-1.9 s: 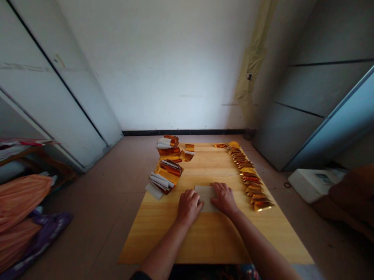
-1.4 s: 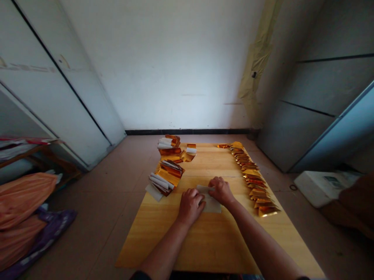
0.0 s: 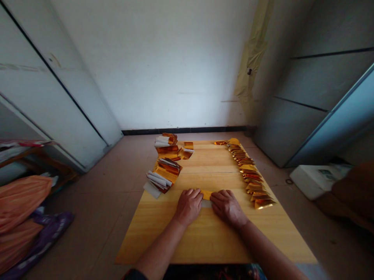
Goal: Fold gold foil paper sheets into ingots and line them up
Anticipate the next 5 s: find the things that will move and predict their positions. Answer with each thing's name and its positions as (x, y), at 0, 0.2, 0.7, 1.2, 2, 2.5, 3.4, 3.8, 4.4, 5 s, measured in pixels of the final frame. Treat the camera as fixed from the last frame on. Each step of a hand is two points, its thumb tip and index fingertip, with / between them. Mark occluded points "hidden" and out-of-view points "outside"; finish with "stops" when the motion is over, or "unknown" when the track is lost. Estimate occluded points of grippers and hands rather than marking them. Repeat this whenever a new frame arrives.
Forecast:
gold foil paper sheet: (206, 198) (207, 195) (207, 194) (208, 194) (207, 192) (209, 192) (209, 190) stops
left hand: (201, 200)/(204, 197) (203, 202)/(205, 193) (203, 200)/(207, 194) (206, 202)/(208, 193) (205, 202)/(207, 193) (208, 202)/(207, 194) (210, 200)/(210, 194) (208, 196)/(209, 197) (206, 201)/(209, 199) (206, 206)/(214, 196)
right hand: (213, 204)/(210, 201) (213, 205)/(209, 196) (213, 200)/(210, 197) (216, 196)/(212, 195) (209, 197)/(207, 188) (216, 193)/(214, 185) (215, 194)/(213, 194) (218, 198)/(213, 195) (212, 193)/(213, 193) (214, 191)/(213, 192)

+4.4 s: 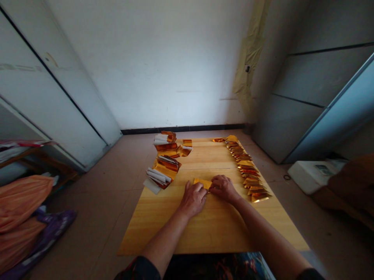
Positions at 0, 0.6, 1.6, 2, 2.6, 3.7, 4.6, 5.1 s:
left hand: (204, 196)/(207, 194) (205, 201)/(212, 192) (204, 190)/(204, 192) (200, 191)/(202, 188) (203, 197)/(204, 194) stops
right hand: (211, 189)/(211, 189) (212, 187)/(211, 188) (213, 191)/(209, 191) (208, 194)/(206, 196) (216, 189)/(210, 186) (208, 193)/(206, 193) (215, 186)/(209, 179) (212, 190)/(205, 186)

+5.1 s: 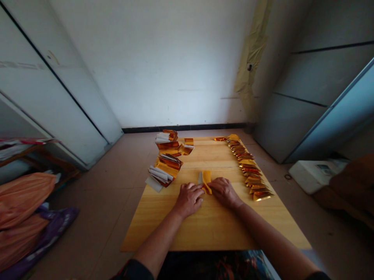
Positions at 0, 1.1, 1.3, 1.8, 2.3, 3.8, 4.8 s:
left hand: (201, 200)/(206, 193) (201, 199)/(206, 196) (202, 201)/(206, 195) (202, 202)/(206, 194) (203, 202)/(207, 193) (198, 189)/(203, 189) (204, 190)/(202, 188)
right hand: (214, 189)/(207, 185) (207, 186)/(208, 188) (206, 185)/(208, 187) (206, 185)/(208, 187) (207, 185)/(207, 186) (208, 194)/(207, 194) (211, 191)/(208, 187)

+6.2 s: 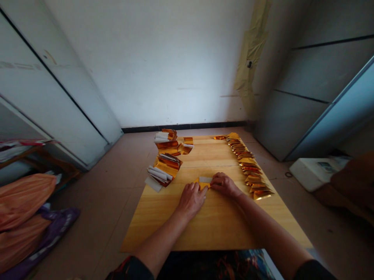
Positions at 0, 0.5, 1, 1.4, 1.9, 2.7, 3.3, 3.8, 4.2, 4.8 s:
left hand: (204, 196)/(207, 187) (203, 196)/(206, 188) (203, 196)/(208, 187) (204, 198)/(208, 188) (200, 192)/(201, 190) (199, 191)/(199, 190) (199, 191)/(199, 190) (199, 191)/(200, 187) (200, 191)/(199, 189) (199, 194)/(199, 191)
right hand: (211, 185)/(211, 186) (210, 182)/(211, 184) (209, 183)/(211, 184) (213, 182)/(211, 182) (209, 190)/(207, 188) (207, 192)/(206, 192) (208, 193)/(204, 183) (204, 191)/(202, 195) (208, 191)/(201, 192) (204, 189)/(204, 191)

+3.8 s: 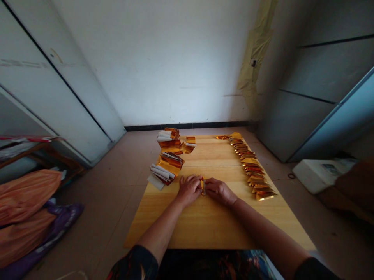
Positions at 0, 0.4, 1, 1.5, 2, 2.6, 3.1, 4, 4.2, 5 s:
left hand: (201, 190)/(203, 186) (202, 190)/(202, 188) (201, 193)/(201, 190) (202, 194)/(201, 190) (201, 195)/(201, 191) (204, 193)/(201, 190) (203, 192)/(201, 190) (200, 188)/(203, 185) (201, 187)/(203, 185) (198, 183)/(204, 180)
right hand: (206, 190)/(204, 194) (210, 191)/(203, 192) (206, 189)/(206, 190) (208, 191)/(206, 192) (207, 188)/(207, 187) (209, 187)/(207, 184) (212, 184)/(208, 182) (211, 189)/(212, 188) (211, 190)/(211, 187) (215, 183)/(214, 186)

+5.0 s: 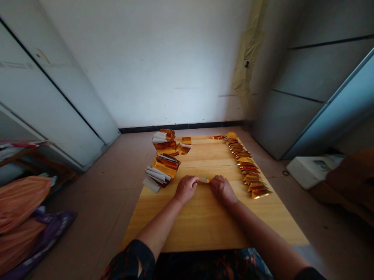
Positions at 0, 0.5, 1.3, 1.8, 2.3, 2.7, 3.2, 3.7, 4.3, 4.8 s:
right hand: (211, 183)/(210, 186) (212, 180)/(212, 181) (211, 178)/(212, 179) (210, 179)/(210, 181) (211, 180)/(211, 183) (207, 178)/(205, 178) (201, 180)/(205, 179) (202, 181)/(204, 176) (216, 178)/(213, 178) (205, 181)/(205, 179)

